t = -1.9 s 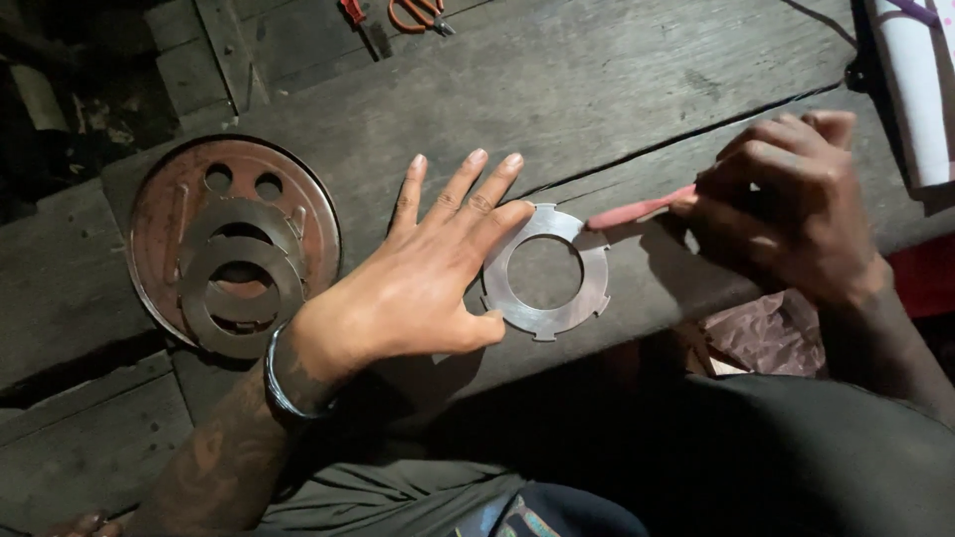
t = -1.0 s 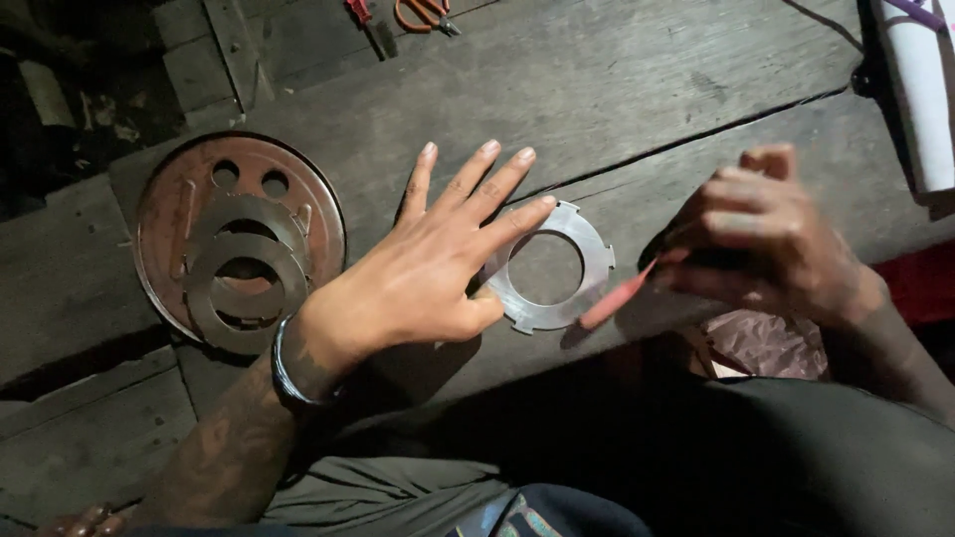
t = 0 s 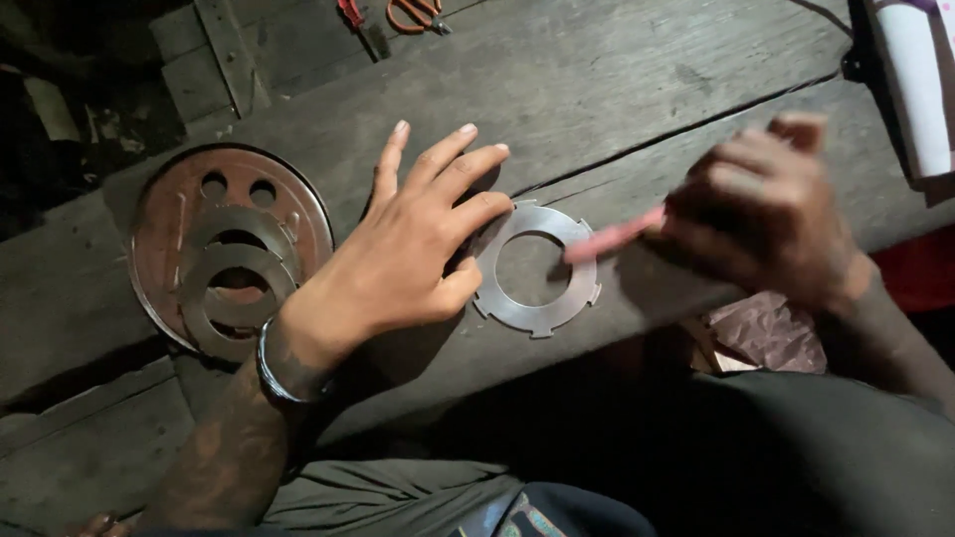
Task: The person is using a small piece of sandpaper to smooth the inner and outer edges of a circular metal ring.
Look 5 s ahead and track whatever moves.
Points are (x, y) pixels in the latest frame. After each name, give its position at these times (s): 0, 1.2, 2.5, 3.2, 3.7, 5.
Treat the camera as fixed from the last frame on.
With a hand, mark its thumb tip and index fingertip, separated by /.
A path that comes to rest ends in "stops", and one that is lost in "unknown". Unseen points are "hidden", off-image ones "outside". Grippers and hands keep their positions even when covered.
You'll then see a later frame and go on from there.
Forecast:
pink toothbrush: (634, 227) (641, 222) (654, 202) (645, 242) (652, 217) (654, 210)
left hand: (462, 259)/(500, 209) (546, 337)/(517, 189) (527, 328)/(511, 176) (517, 324)/(483, 203) (515, 328)/(494, 211) (490, 319)/(506, 208)
right hand: (659, 231)/(677, 216) (654, 231)/(678, 212) (664, 215)/(696, 202) (667, 250)/(688, 227) (670, 227)/(694, 207) (672, 219)/(695, 196)

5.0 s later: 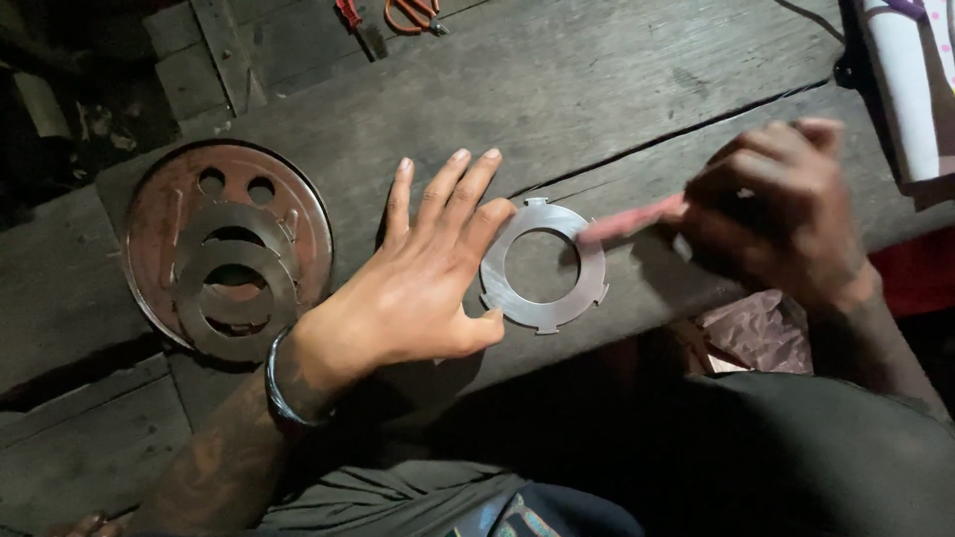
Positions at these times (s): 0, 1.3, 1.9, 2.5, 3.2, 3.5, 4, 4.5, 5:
shiny metal ring with outer tabs: (542, 265) (549, 272) (547, 272) (541, 285) (534, 279) stops
pink toothbrush: (651, 213) (659, 220) (660, 196) (625, 280) (647, 212) (635, 223) (620, 272) (652, 208) (620, 298)
left hand: (487, 319)/(503, 209) (488, 304)/(538, 207) (483, 302)/(540, 209) (462, 302)/(531, 205) (463, 264)/(498, 220) (493, 321)/(511, 213) (484, 319)/(520, 213) (476, 312)/(525, 209) (473, 309)/(525, 213)
right hand: (669, 223)/(691, 200) (703, 227)/(730, 202) (690, 207)/(706, 181) (680, 273)/(672, 240) (681, 222)/(700, 192) (660, 230)/(675, 199) (657, 276)/(659, 252) (678, 221)/(697, 187) (653, 301)/(648, 279)

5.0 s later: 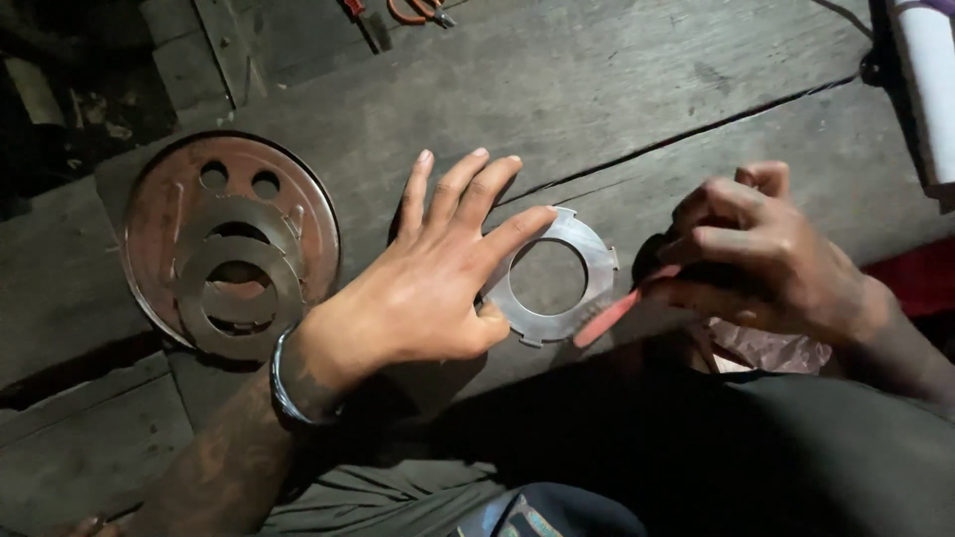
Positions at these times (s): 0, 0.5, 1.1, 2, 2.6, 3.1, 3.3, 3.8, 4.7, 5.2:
shiny metal ring with outer tabs: (548, 276) (556, 280) (566, 273) (566, 265) (561, 270) (555, 264) (552, 269) (549, 282) (558, 279) (565, 269)
pink toothbrush: (633, 298) (672, 228) (671, 219) (623, 285) (648, 243) (663, 210) (626, 307) (671, 229) (653, 239) (642, 278)
left hand: (486, 308)/(539, 211) (492, 307)/(518, 218) (494, 274)/(517, 215) (522, 324)/(526, 205) (509, 323)/(527, 212) (503, 308)/(536, 200) (501, 306)/(538, 201) (475, 313)/(552, 215) (486, 279)/(499, 221) (504, 245)/(500, 222)
right hand: (666, 301)/(662, 279) (710, 233)/(723, 206) (700, 220)/(719, 199) (654, 292)/(662, 263) (673, 253)/(690, 224) (693, 219)/(717, 193) (657, 312)/(670, 282) (710, 238)/(718, 202) (695, 245)/(702, 221) (715, 241)/(710, 246)

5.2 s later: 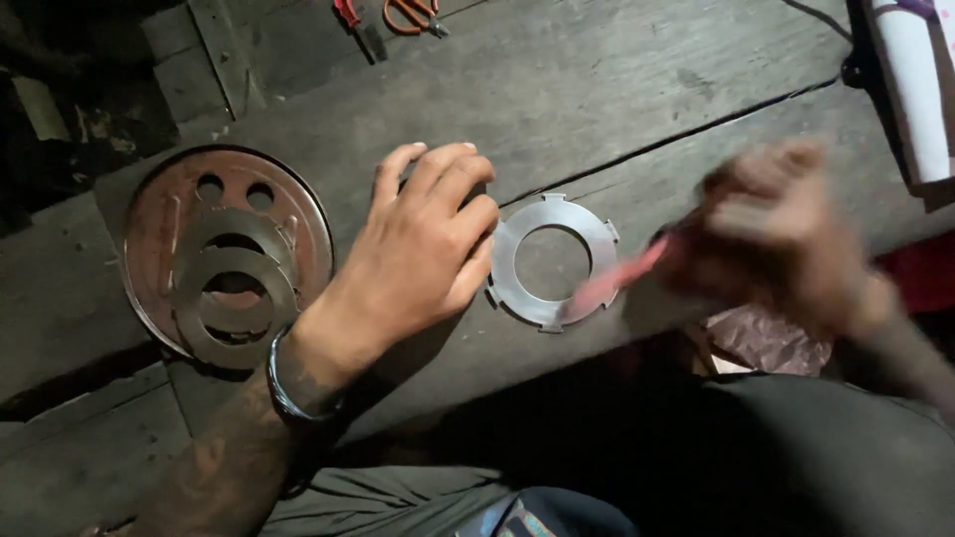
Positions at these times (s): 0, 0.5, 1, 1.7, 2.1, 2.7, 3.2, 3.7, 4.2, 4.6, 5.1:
shiny metal ring with outer tabs: (552, 263) (561, 252) (573, 248) (568, 252) (559, 259) (559, 268) (556, 265) (561, 272) (566, 276) (571, 290) (571, 289)
pink toothbrush: (631, 270) (660, 211) (647, 258) (643, 272) (630, 302) (675, 258) (664, 263) (631, 267) (645, 166) (570, 288) (574, 300)
left hand: (490, 240)/(485, 217) (490, 243)/(493, 218) (511, 278)/(515, 203) (496, 259)/(516, 206) (492, 256)/(510, 212) (502, 249)/(512, 221) (499, 237)/(504, 217) (499, 237)/(509, 215) (506, 239)/(506, 224) (500, 239)/(502, 237) (502, 257)/(501, 230)
right hand: (702, 230)/(697, 235) (680, 193)/(664, 196) (692, 265)/(701, 249) (685, 280)/(685, 250) (659, 312)/(662, 278) (716, 263)/(723, 227) (708, 261)/(715, 239) (664, 274)/(671, 241) (673, 176)/(705, 152) (613, 291)/(602, 256) (614, 294)/(610, 267)

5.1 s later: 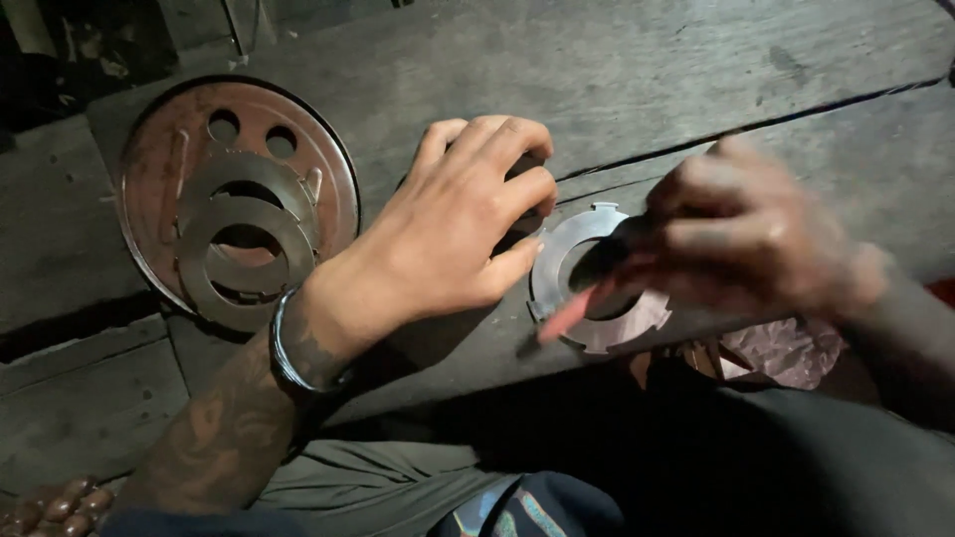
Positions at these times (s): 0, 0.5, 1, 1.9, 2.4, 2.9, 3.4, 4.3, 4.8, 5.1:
shiny metal ring with outer tabs: (600, 277) (597, 275) (598, 273) (592, 270) (586, 263) (579, 261) stops
pink toothbrush: (598, 292) (593, 258) (599, 243) (606, 273) (643, 271) (631, 266) (605, 272) (669, 299) (688, 283) (683, 291)
left hand: (531, 241)/(533, 213) (533, 229)/(537, 211) (529, 237)/(542, 216) (531, 232)/(546, 213) (517, 234)/(526, 217) (511, 239)/(518, 220) (511, 240)/(513, 222) stops
right hand: (641, 288)/(638, 260) (627, 256)/(652, 236) (634, 246)/(667, 230) (663, 263)/(642, 241) (696, 278)/(687, 241) (679, 275)/(685, 244) (651, 277)/(652, 247) (720, 314)/(716, 273) (742, 289)/(735, 255) (730, 305)/(722, 270)

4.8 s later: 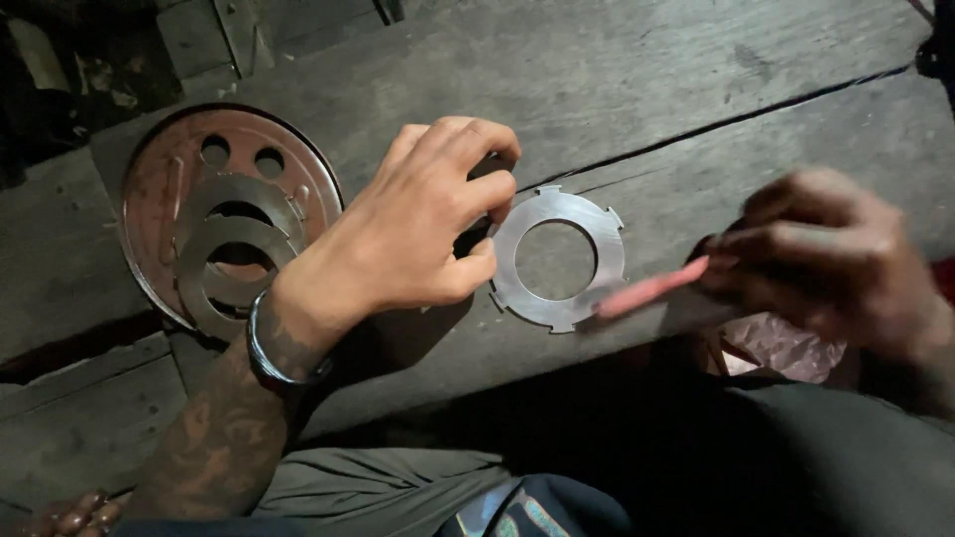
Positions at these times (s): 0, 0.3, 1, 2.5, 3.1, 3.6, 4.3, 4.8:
pink toothbrush: (671, 280) (667, 289) (689, 227) (695, 178) (692, 178) (676, 201) (669, 235) (683, 190)
left hand: (486, 241)/(487, 223) (490, 243)/(488, 223) (494, 235)/(493, 216) (491, 234)/(509, 205) (479, 233)/(532, 190) (477, 232)/(537, 191) (521, 228)/(502, 199) (555, 312)/(516, 185)
right hand: (725, 285)/(716, 252) (713, 301)/(704, 267) (740, 231)/(734, 203) (724, 191)/(752, 153) (722, 191)/(746, 160) (708, 214)/(723, 179) (712, 246)/(712, 211) (715, 208)/(732, 176)

